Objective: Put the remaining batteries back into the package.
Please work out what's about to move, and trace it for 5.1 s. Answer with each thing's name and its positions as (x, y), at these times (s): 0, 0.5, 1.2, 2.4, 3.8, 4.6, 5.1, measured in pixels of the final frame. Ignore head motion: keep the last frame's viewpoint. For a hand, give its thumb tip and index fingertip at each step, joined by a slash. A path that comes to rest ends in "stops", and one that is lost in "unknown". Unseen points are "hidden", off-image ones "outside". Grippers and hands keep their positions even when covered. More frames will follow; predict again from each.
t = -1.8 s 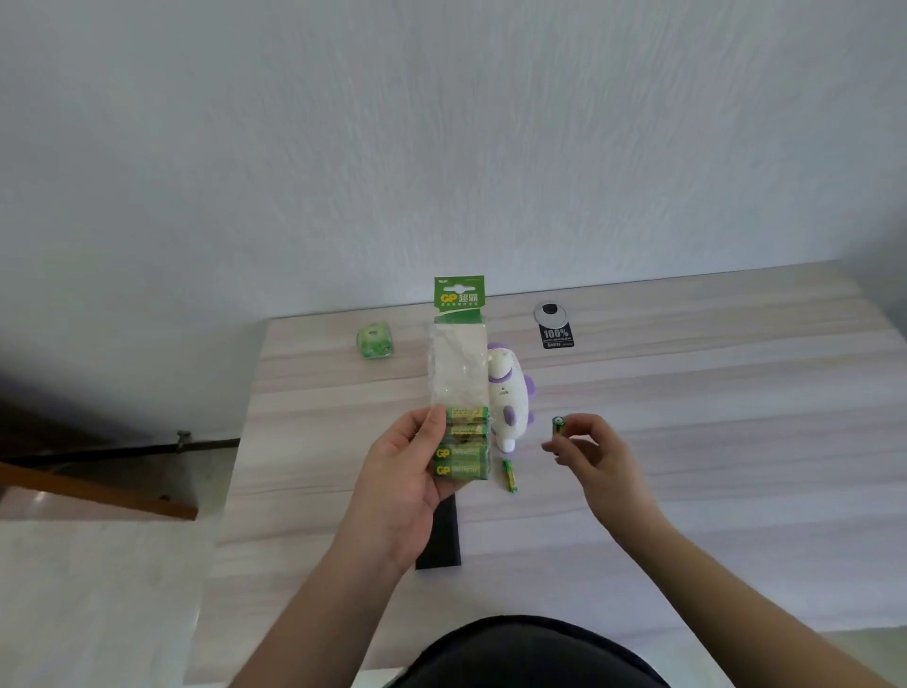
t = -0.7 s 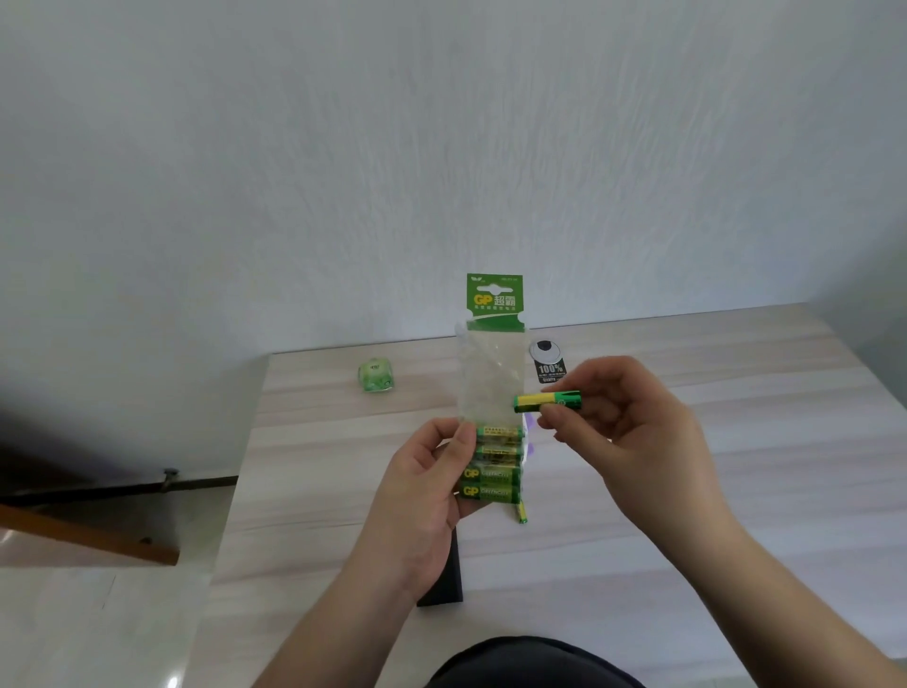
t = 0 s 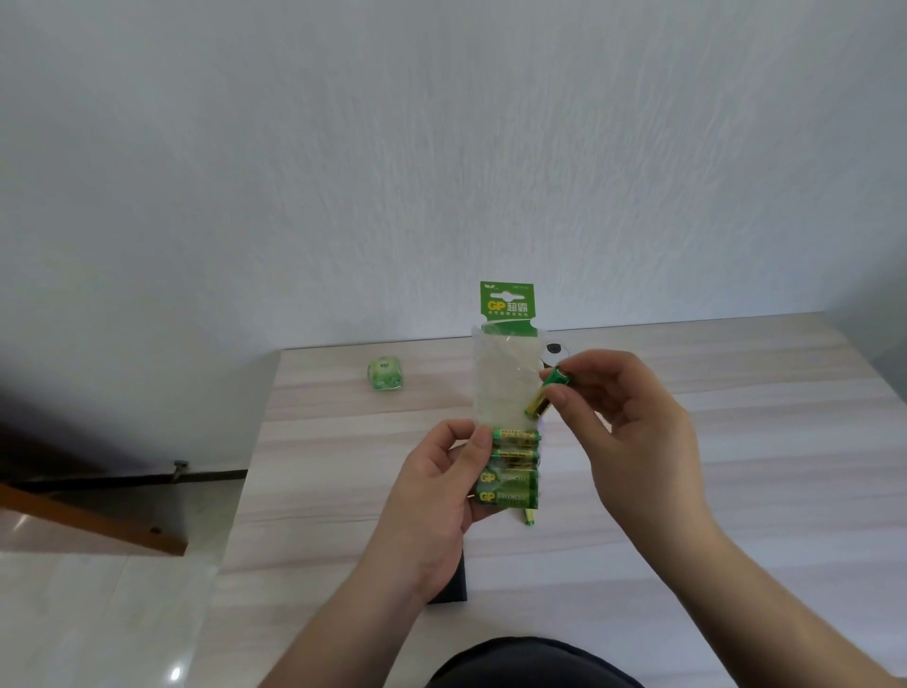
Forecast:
green GP battery package: (507, 397) (507, 399) (510, 409) (502, 432) (469, 424) (487, 411) (513, 420)
green and yellow AA battery: (546, 394) (559, 406) (527, 436) (507, 452) hidden hidden hidden
green and yellow AA battery: (529, 516) (529, 516) (529, 516) (529, 516) (529, 516) (556, 442) (583, 448)
left hand: (489, 431)/(502, 430) (488, 436)/(504, 431) (471, 435)/(505, 433) (466, 438)/(507, 440) (449, 439)/(479, 442) (452, 425)/(496, 427) (473, 426)/(512, 422)
right hand: (547, 391)/(561, 373) (558, 389)/(568, 373) (537, 438)/(530, 428) (552, 467)/(534, 440) (520, 509)/(544, 501) (551, 457)/(562, 448) (588, 466)/(592, 455)

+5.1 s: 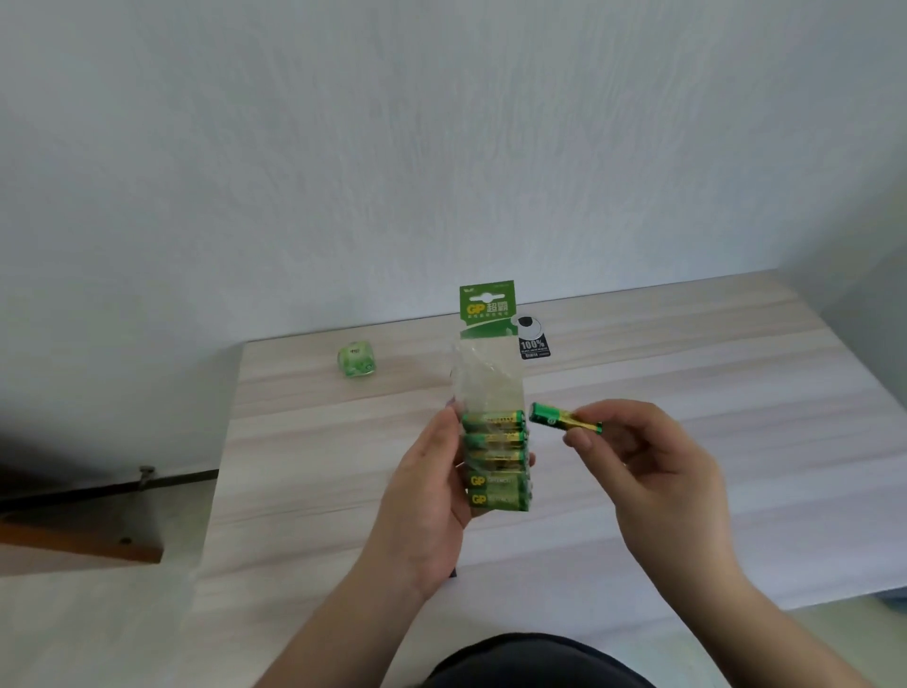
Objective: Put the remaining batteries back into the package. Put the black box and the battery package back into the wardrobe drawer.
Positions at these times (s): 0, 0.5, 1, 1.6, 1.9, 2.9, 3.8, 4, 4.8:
green GP battery package: (492, 397) (474, 414) (467, 424) (421, 437) (412, 436) (403, 479) (527, 491) (539, 492) (510, 453)
green and yellow AA battery: (565, 420) (532, 427) (463, 440) (425, 439) hidden hidden hidden hidden hidden
flat black box: (453, 572) (453, 572) (453, 572) (453, 572) (453, 572) (453, 572) (453, 572) (434, 526) (429, 506)
left hand: (452, 407)/(491, 399) (441, 435)/(481, 421) (423, 444)/(465, 432) (403, 435)/(432, 442) (402, 438)/(415, 445) (393, 489)/(399, 487) (422, 518)/(395, 518) (441, 529)/(398, 535) (417, 499)/(407, 487)
right hand: (571, 437)/(575, 426) (553, 446)/(544, 424) (493, 446)/(489, 431) (450, 478)/(439, 419) (447, 467)/(448, 423) (418, 492)/(411, 477) (538, 496)/(534, 487) (551, 495)/(546, 487) (521, 444)/(513, 439)

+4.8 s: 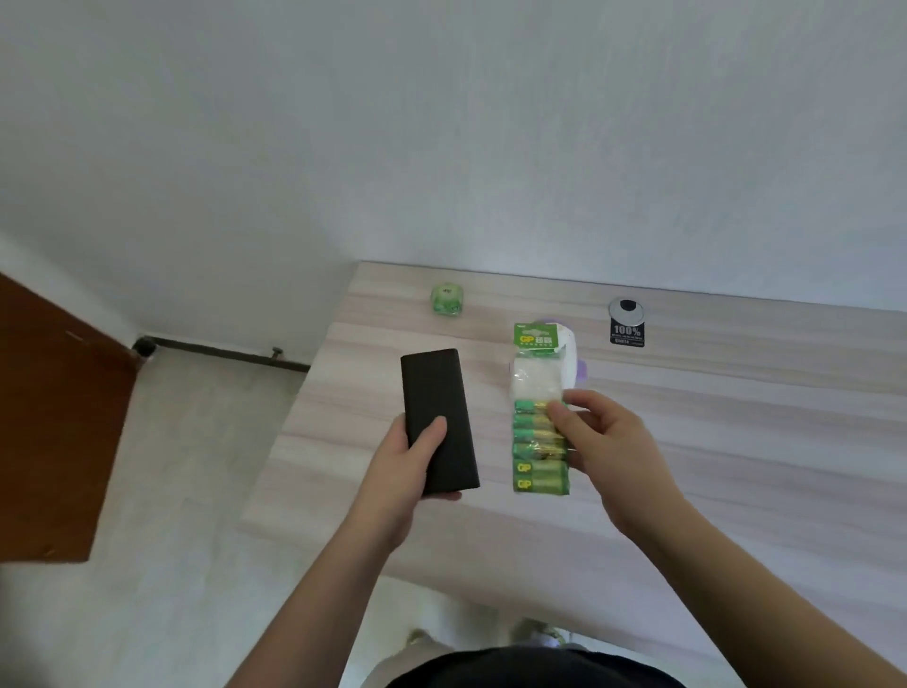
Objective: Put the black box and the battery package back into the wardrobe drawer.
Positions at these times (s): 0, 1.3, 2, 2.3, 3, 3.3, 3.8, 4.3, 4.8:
green GP battery package: (539, 409) outside outside outside outside outside outside outside outside
flat black box: (439, 421) hidden outside outside outside outside outside outside hidden
left hand: (440, 418)/(437, 408) outside outside outside outside outside outside outside unknown
right hand: (551, 403)/(547, 397) outside outside outside outside outside outside outside outside

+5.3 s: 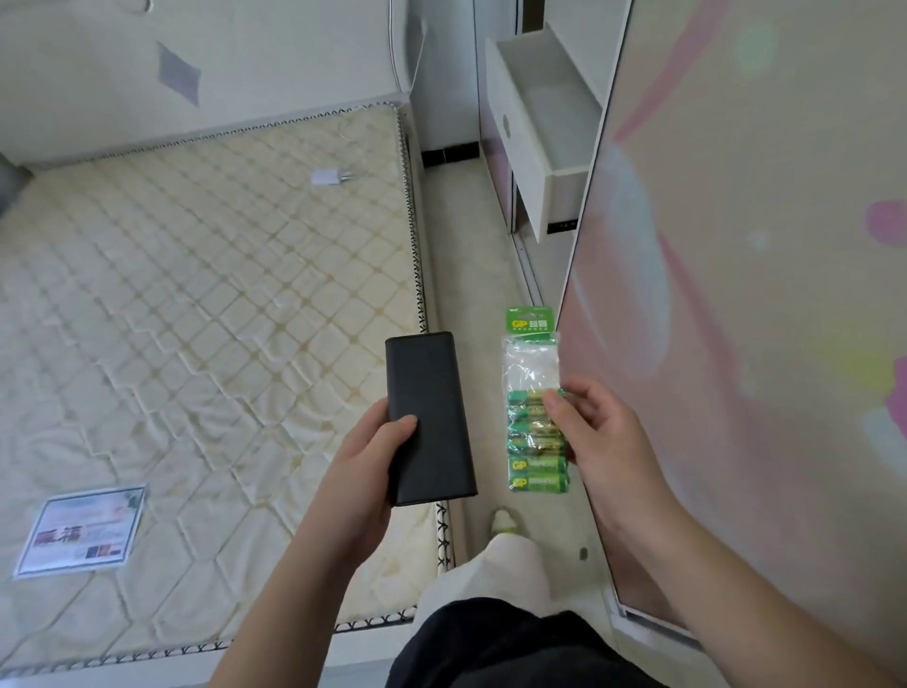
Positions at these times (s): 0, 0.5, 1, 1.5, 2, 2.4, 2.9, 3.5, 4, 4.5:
green GP battery package: (534, 400) (418, 173) (418, 64) outside outside outside outside outside outside outside
flat black box: (429, 417) (301, 86) outside outside outside outside outside outside outside outside
left hand: (411, 421)/(434, 399) (368, 247)/(382, 235) (380, 149)/(394, 140) (366, 45)/(375, 39) (376, 17)/(383, 5) outside outside outside (524, 33)/(539, 35) (539, 65)/(543, 73)
right hand: (543, 392)/(544, 381) (456, 212)/(460, 209) (450, 114)/(454, 113) (429, 37)/(429, 33) (433, 2)/outside outside outside outside/(561, 3) (535, 53)/(534, 59) (558, 89)/(552, 99)

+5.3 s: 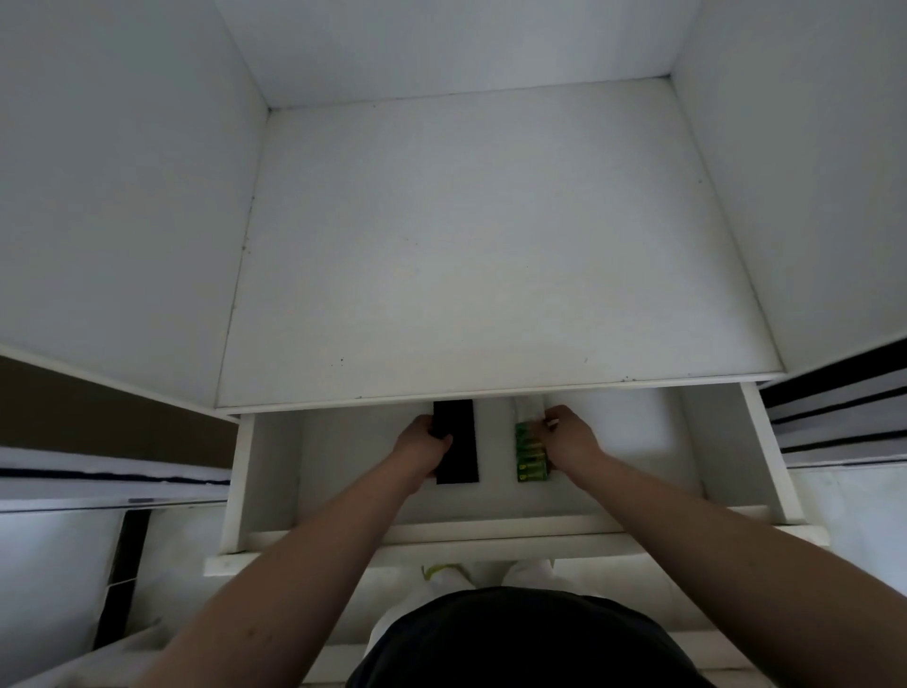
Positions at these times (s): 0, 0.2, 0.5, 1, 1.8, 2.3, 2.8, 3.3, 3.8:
white wardrobe drawer: (503, 475) (503, 475) (503, 475) (503, 475) (499, 471) (494, 443) (485, 425) (471, 411) (474, 412)
left hand: (449, 436)/(441, 424) (444, 437)/(429, 422) (441, 440)/(423, 420) (428, 435)/(422, 420) (447, 555)/(445, 524) (429, 520)/(427, 515) (398, 512)/(402, 452) (385, 469)/(393, 413) (404, 469)/(395, 425)
right hand: (537, 421)/(544, 415) (538, 420)/(543, 417) (543, 422)/(548, 419) (550, 429)/(556, 416) (548, 549)/(542, 521) (546, 527)/(542, 503) (529, 500)/(532, 446) (515, 454)/(524, 409) (500, 456)/(516, 410)

